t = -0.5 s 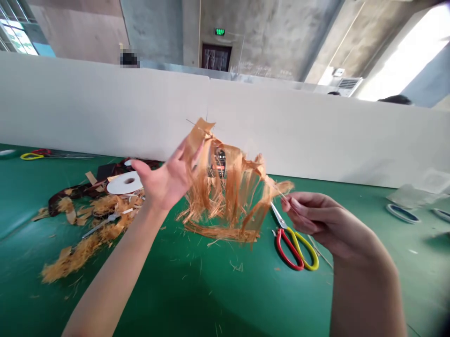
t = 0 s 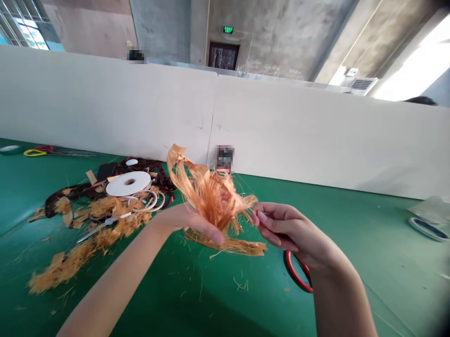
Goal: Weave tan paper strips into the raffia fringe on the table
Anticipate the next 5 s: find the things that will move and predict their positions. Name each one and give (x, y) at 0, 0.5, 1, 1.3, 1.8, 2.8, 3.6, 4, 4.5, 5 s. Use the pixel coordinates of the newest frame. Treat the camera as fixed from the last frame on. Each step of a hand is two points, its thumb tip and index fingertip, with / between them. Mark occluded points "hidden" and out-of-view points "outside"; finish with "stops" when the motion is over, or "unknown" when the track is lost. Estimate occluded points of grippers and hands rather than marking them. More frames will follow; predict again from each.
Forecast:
wire stem wrapped with tan fringe: (210, 195) (197, 206) (211, 182) (208, 188) (215, 175) (214, 182) (234, 173) (213, 180) (214, 192) (207, 186)
left hand: (223, 238)/(239, 198) (205, 225)/(220, 161) (216, 184)/(221, 182) (200, 189)/(203, 190) (171, 160)/(165, 145) (223, 199)/(223, 189) (197, 197)/(195, 179) (202, 166)/(185, 136) (197, 150)/(236, 166) (169, 180)/(165, 176)
right hand: (254, 214)/(257, 226) (253, 228)/(259, 237) (243, 202)/(242, 214) (240, 201)/(237, 212) (245, 201)/(242, 208) (235, 219)/(240, 222) (239, 205)/(241, 214) (221, 218)/(225, 225) (234, 265)/(228, 241) (230, 215)/(229, 223)

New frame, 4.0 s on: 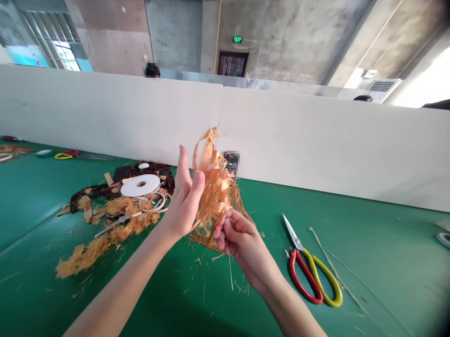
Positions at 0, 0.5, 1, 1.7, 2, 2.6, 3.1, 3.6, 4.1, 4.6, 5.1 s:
wire stem wrapped with tan fringe: (213, 184) (213, 195) (208, 190) (201, 189) (200, 189) (196, 187) (193, 188) (189, 199) (187, 199) (190, 200) (180, 206)
left hand: (202, 172)/(190, 146) (199, 158)/(234, 172) (175, 183)/(172, 179) (205, 199)/(204, 197) (211, 199)/(204, 195) (208, 193)/(207, 195) (211, 195)/(207, 200) (210, 214)/(199, 204) (205, 213)/(197, 217) (216, 220)/(198, 214) (212, 211)/(204, 210)
right hand: (219, 218)/(222, 225) (227, 258)/(223, 237) (227, 215)/(226, 223) (221, 220)/(222, 227) (220, 222)/(220, 228) (222, 224)/(219, 233) (225, 234)/(222, 244) (233, 246)/(221, 237) (234, 248)/(220, 236) (235, 246)/(220, 237) (231, 241)/(220, 237)

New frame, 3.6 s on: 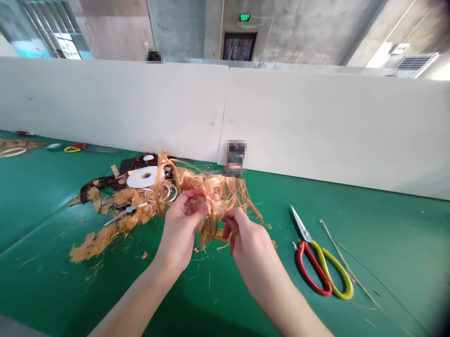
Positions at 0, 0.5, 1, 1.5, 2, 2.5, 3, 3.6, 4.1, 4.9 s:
wire stem wrapped with tan fringe: (191, 189) (189, 189) (192, 190) (182, 196) (187, 191) (187, 197) (184, 196) (195, 195) (205, 206) (171, 231)
left hand: (213, 204)/(202, 194) (208, 203)/(200, 207) (220, 211)/(201, 204) (215, 201)/(208, 200) (213, 201)/(199, 203) (214, 202)/(202, 202) (214, 201)/(207, 204) (226, 211)/(208, 206) (231, 226)/(223, 217) (197, 250)/(188, 242)
right hand: (238, 238)/(225, 228) (240, 240)/(224, 228) (240, 238)/(225, 228) (236, 232)/(225, 229) (234, 222)/(225, 228) (228, 212)/(221, 214) (226, 208)/(226, 211) (226, 204)/(226, 209) (238, 202)/(241, 206) (225, 249)/(222, 227)

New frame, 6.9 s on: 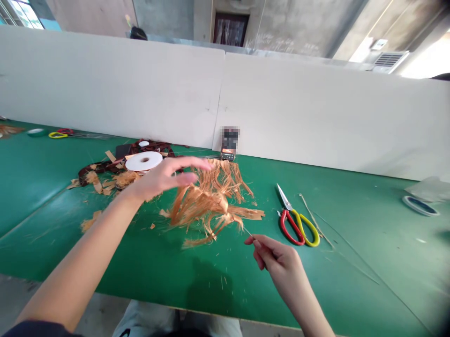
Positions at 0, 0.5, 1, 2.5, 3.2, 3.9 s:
wire stem wrapped with tan fringe: (202, 208) (210, 197) (218, 186) (227, 180) (224, 188) (243, 183)
left hand: (198, 183)/(212, 173) (214, 237)/(244, 188) (233, 201)/(238, 195) (197, 170)/(203, 158) (231, 167)/(236, 163) (208, 167)/(217, 157)
right hand: (253, 238)/(245, 246) (253, 237)/(245, 250) (245, 234)/(233, 235) (238, 228)/(234, 225) (243, 272)/(234, 252) (255, 266)/(257, 253)

